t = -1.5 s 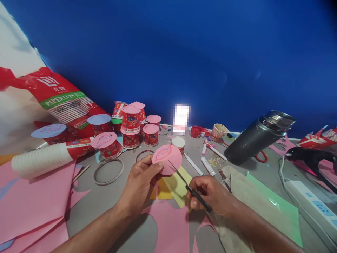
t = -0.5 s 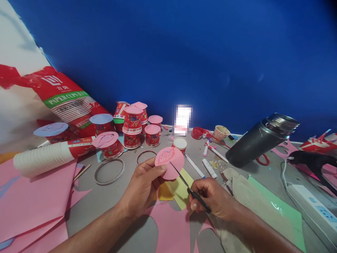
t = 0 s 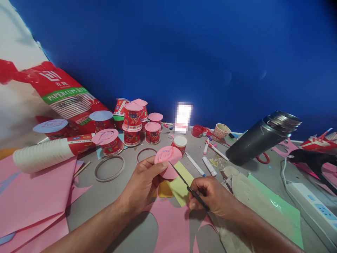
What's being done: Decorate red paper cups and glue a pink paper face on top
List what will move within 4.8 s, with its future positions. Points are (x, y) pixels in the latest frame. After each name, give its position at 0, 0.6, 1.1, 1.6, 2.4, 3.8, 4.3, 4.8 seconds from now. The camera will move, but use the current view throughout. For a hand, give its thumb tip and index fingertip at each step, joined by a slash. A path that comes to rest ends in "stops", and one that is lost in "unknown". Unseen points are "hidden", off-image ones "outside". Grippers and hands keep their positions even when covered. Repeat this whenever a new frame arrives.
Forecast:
pink paper circle with drawn face: (168, 161) (167, 158) (170, 158) (175, 162) (186, 175) (190, 194) stops
black-handled scissors: (190, 189) (203, 170) (223, 166) (224, 171) stops
left hand: (174, 161)/(171, 167) (171, 159)/(164, 170) (177, 168)/(169, 170) (182, 174)/(176, 172) (190, 185)/(181, 182) (189, 187)/(185, 189) (188, 182)/(181, 193) (186, 186)/(184, 188)
right hand: (182, 207)/(194, 203) (203, 179)/(210, 178) (223, 175)/(233, 179) (227, 179)/(231, 178) (191, 185)/(197, 187) (192, 184)/(191, 189) (188, 184)/(192, 190) (189, 183)/(192, 190)

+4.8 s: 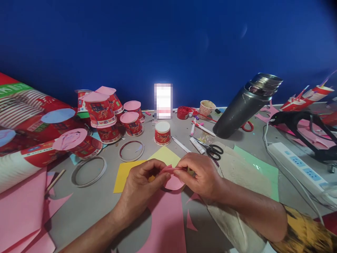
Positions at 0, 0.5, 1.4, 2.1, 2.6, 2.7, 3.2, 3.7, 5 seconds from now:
pink paper circle with drawn face: (173, 179) (173, 180) (172, 171) (164, 173) (173, 166) (173, 166) (175, 168) (172, 171) (165, 166)
left hand: (171, 172)/(169, 175) (171, 170)/(167, 178) (170, 170)/(168, 171) (166, 168)/(163, 179) (165, 168)/(168, 171) (166, 170)/(169, 173) (171, 174)/(171, 179) (177, 174)/(170, 182) (160, 165)/(160, 157)
right hand: (174, 169)/(178, 175) (174, 169)/(181, 175) (185, 164)/(179, 163) (181, 163)/(178, 165) (174, 168)/(179, 169) (174, 167)/(176, 165) (178, 169)/(173, 158) (177, 172)/(171, 163) (194, 147)/(195, 143)

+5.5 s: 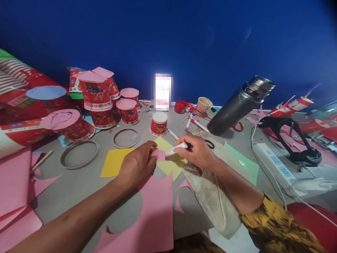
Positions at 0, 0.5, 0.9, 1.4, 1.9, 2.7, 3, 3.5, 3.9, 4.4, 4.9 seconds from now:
white glue stick: (176, 149) (167, 152) (164, 152) (168, 148) (170, 148) (166, 151) (163, 152) (180, 133) (184, 128) (192, 122) (191, 125)
left hand: (154, 155)/(156, 148) (154, 155)/(157, 150) (155, 154)/(158, 149) (155, 155)/(157, 148) (155, 154)/(157, 149) (156, 153)/(158, 149) (155, 154)/(158, 150) (154, 156)/(156, 151) (158, 150)/(155, 147) (159, 150)/(156, 147) (161, 150)/(155, 145)
right hand: (175, 148)/(177, 148) (162, 158)/(165, 154) (159, 158)/(164, 153) (162, 150)/(166, 149) (164, 151)/(168, 150) (161, 155)/(167, 153) (158, 156)/(163, 154) (179, 134)/(179, 133) (187, 130)/(184, 127) (194, 124)/(193, 122) (181, 133)/(180, 133)

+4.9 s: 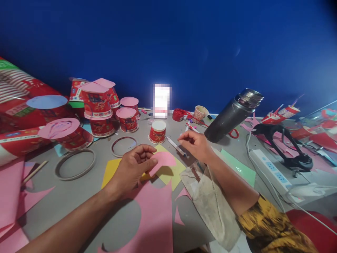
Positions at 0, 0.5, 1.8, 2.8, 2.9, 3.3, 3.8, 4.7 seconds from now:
pink paper circle with drawn face: (162, 160) (162, 156) (160, 160) (164, 157) (163, 156) (155, 162) (156, 164) (160, 170)
left hand: (161, 159)/(155, 154) (155, 150)/(155, 157) (162, 165)/(161, 164) (160, 159)/(154, 155) (164, 169)/(150, 145) (159, 158)/(153, 165) (160, 156)/(156, 163) (159, 159)/(159, 164)
right hand: (180, 141)/(179, 141) (175, 153)/(170, 155) (164, 164)/(169, 161) (163, 163)/(170, 160) (165, 159)/(171, 158) (167, 153)/(174, 158) (165, 161)/(166, 163) (169, 164)/(171, 168)

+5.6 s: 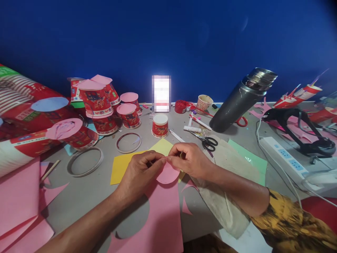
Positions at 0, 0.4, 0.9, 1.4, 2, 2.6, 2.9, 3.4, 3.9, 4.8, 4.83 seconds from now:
pink paper circle with drawn face: (167, 171) (168, 173) (166, 167) (169, 149) (159, 147) (163, 152) (166, 147) (166, 153) (160, 150) (167, 147) (167, 147)
left hand: (166, 159)/(167, 167) (168, 161)/(166, 171) (167, 161)/(165, 164) (154, 145)/(151, 142) (166, 156)/(163, 158) (170, 162)/(170, 158) (157, 147)/(162, 150) (166, 151)/(168, 151) (161, 149)/(163, 149) (162, 131)/(154, 118) (163, 131)/(154, 117)
right hand: (168, 160)/(170, 163) (170, 160)/(172, 166) (170, 160)/(171, 162) (181, 143)/(176, 148) (173, 143)/(171, 152) (164, 170)/(164, 163) (170, 155)/(173, 155) (171, 157)/(176, 158) (169, 158)/(173, 159) (207, 130)/(206, 132) (207, 130)/(206, 132)

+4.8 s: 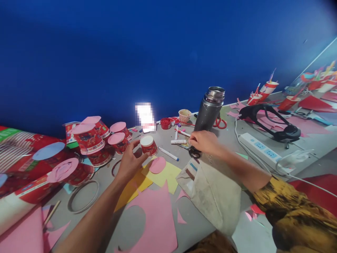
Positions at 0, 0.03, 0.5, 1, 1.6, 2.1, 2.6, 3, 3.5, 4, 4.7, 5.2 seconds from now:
white glue stick: (179, 142) (179, 142) (177, 141) (159, 127) (151, 136) (157, 132) (160, 134) (158, 136) (151, 139) (154, 141) (155, 139) (161, 133)
short red paper cup with white base: (148, 145) (148, 145) (147, 145) (143, 145) (149, 149) (151, 151) (148, 149) (146, 149) (149, 150) (145, 148) (153, 151) (150, 149)
left hand: (150, 151)/(142, 141) (151, 151)/(143, 140) (155, 151)/(147, 138) (149, 149)/(143, 139) (151, 156)/(151, 143) (151, 158)/(153, 144) (152, 154)/(149, 143) (149, 153)/(146, 141) (152, 155)/(150, 141) (148, 153)/(146, 141) (152, 158)/(154, 143) (150, 156)/(149, 141)
right hand: (190, 140)/(191, 142) (190, 141)/(191, 142) (178, 143)/(180, 143) (157, 129)/(160, 129) (148, 139)/(149, 138) (154, 130)/(160, 133) (157, 132)/(163, 135) (155, 138)/(157, 139) (149, 141)/(150, 140) (152, 143)/(154, 142) (152, 142)/(153, 141) (159, 130)/(163, 134)

